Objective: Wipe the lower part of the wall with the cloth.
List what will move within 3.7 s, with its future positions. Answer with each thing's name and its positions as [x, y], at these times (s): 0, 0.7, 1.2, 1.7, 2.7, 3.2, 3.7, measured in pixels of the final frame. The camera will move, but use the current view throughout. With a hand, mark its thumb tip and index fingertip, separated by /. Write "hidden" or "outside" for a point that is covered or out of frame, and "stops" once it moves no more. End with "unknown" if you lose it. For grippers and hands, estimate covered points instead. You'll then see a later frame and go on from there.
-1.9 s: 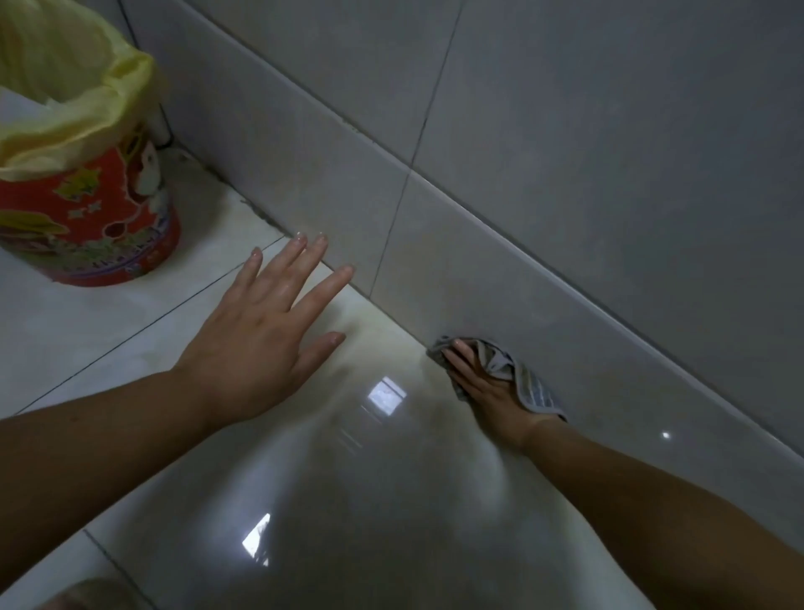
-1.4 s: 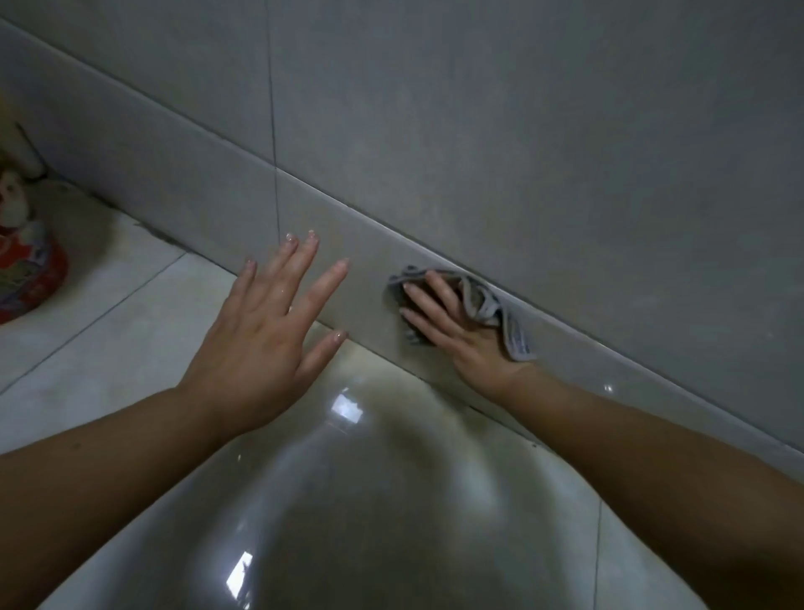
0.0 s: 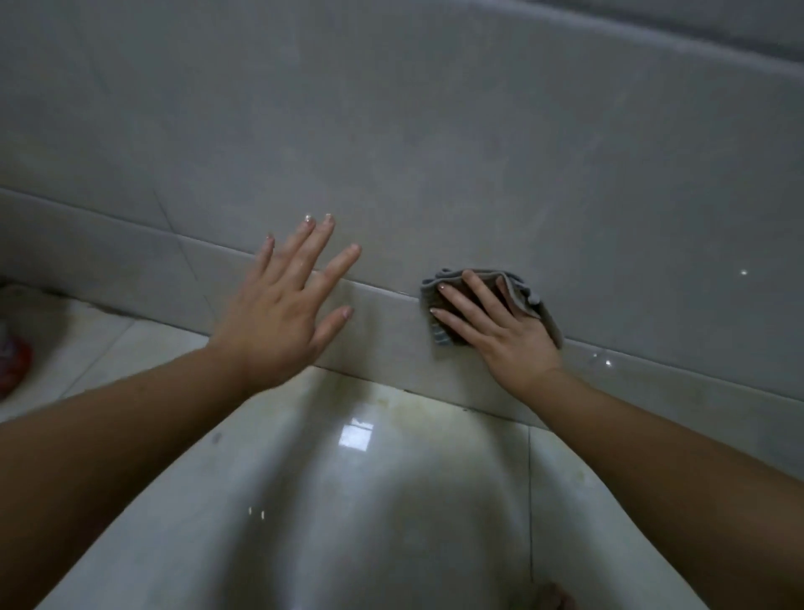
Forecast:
gray striped cloth: [487, 308] [480, 309] [421, 356] [370, 342] [492, 378] [431, 322] [575, 358]
left hand: [347, 303]/[346, 245] [323, 323]/[319, 269] [330, 337]/[326, 292] [319, 341]/[312, 296] [391, 358]/[390, 310] [388, 349]/[387, 298] [396, 351]/[398, 302]
right hand: [487, 325]/[443, 296] [440, 326]/[436, 286] [413, 359]/[385, 344] [349, 353]/[326, 333] [502, 389]/[466, 365] [421, 336]/[402, 308] [539, 369]/[535, 343]

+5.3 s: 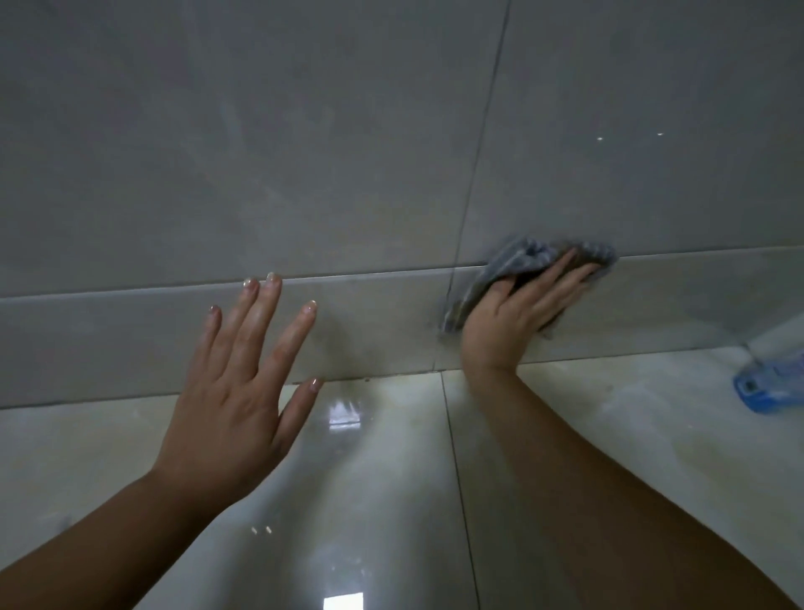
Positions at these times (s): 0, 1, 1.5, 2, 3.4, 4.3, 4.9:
gray striped cloth: [528, 274] [641, 287] [563, 303] [488, 318] [683, 263] [800, 261] [634, 314]
left hand: [316, 373]/[305, 300] [490, 342]/[506, 277] [410, 359]/[417, 297] [372, 364]/[372, 302] [480, 341]/[495, 277] [592, 335]/[620, 284] [509, 361]/[526, 308]
right hand: [522, 282]/[565, 271] [650, 285]/[657, 292] unknown

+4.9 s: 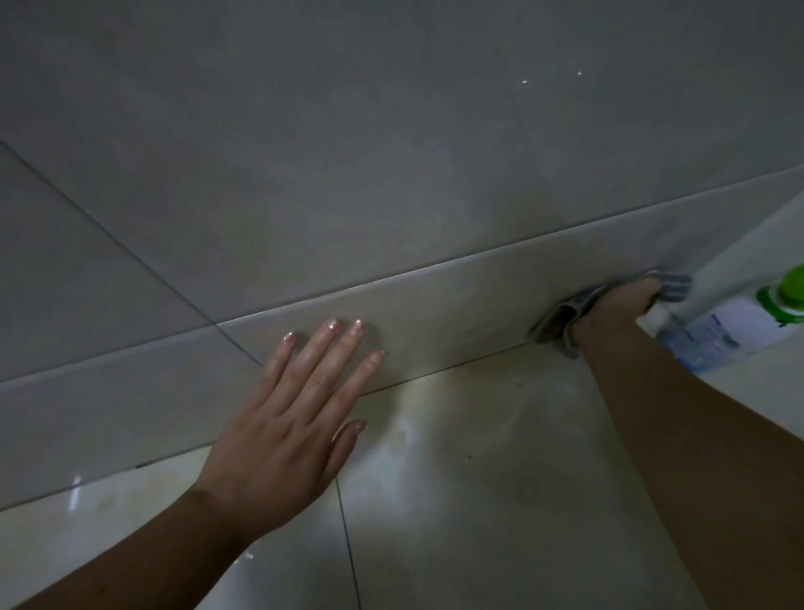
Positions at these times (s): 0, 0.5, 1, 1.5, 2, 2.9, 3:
gray striped cloth: [529, 300] [434, 351] [190, 434] outside outside [435, 509] [537, 517]
left hand: [356, 413]/[364, 342] [244, 467]/[239, 388] outside outside/[10, 516] outside/[118, 537] [391, 514]/[370, 441] [489, 497]/[467, 414]

